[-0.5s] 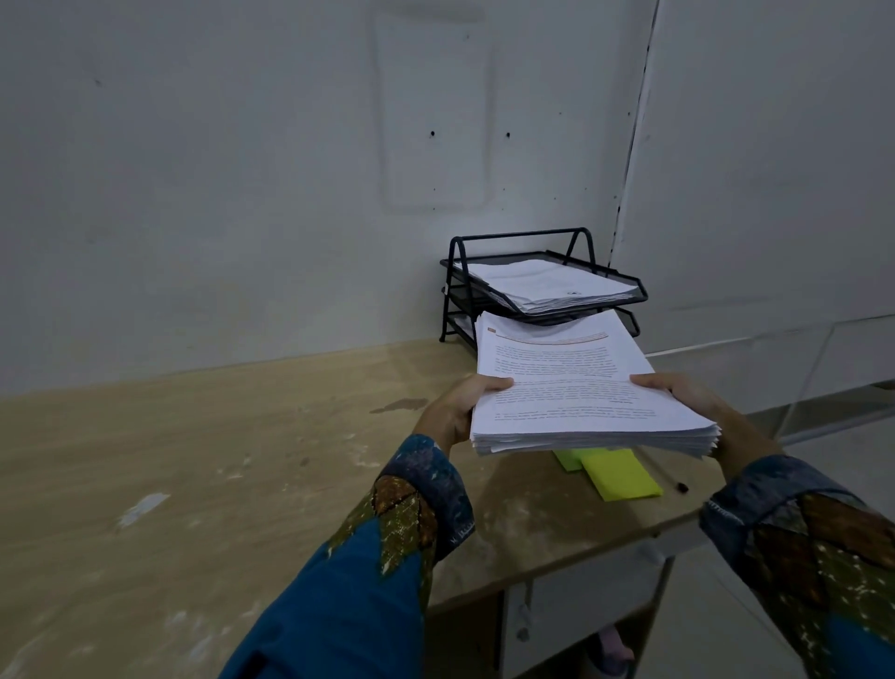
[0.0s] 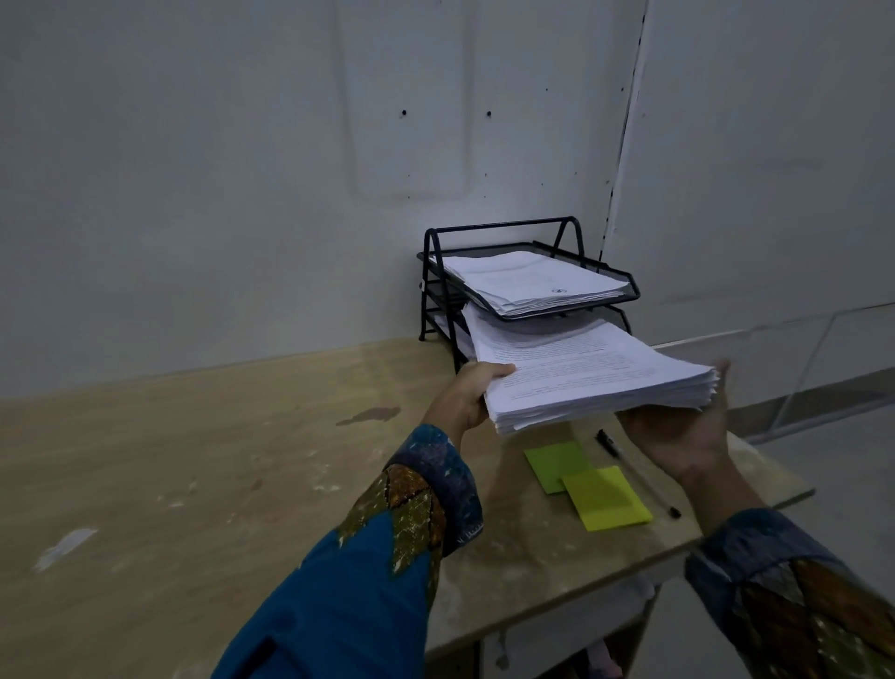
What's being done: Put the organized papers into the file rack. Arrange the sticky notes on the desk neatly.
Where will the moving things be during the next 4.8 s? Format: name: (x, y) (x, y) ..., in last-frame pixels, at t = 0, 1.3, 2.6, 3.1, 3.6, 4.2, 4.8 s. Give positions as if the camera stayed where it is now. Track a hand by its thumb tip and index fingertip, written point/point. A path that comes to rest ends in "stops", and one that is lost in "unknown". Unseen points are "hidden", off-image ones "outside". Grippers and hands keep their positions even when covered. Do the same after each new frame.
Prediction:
thick stack of printed white papers: (573, 364) (541, 329) stops
green sticky note pad: (557, 465) (557, 465) (562, 460) (504, 450) (361, 431) (336, 402) (334, 387)
yellow sticky note pad: (606, 498) (606, 498) (608, 495) (576, 481) (441, 434) (383, 389) (375, 373)
left hand: (518, 375)/(516, 376) (527, 336)/(493, 338) (571, 485)/(555, 417) (505, 469)/(497, 423) (351, 442)/(356, 425) (334, 404)/(336, 392) (332, 387)/(332, 377)
right hand: (719, 344)/(633, 348) (564, 331)/(580, 331) (602, 494)/(596, 459) (569, 470)/(578, 454) (430, 455)/(460, 427) (377, 401)/(404, 382) (363, 380)/(393, 369)

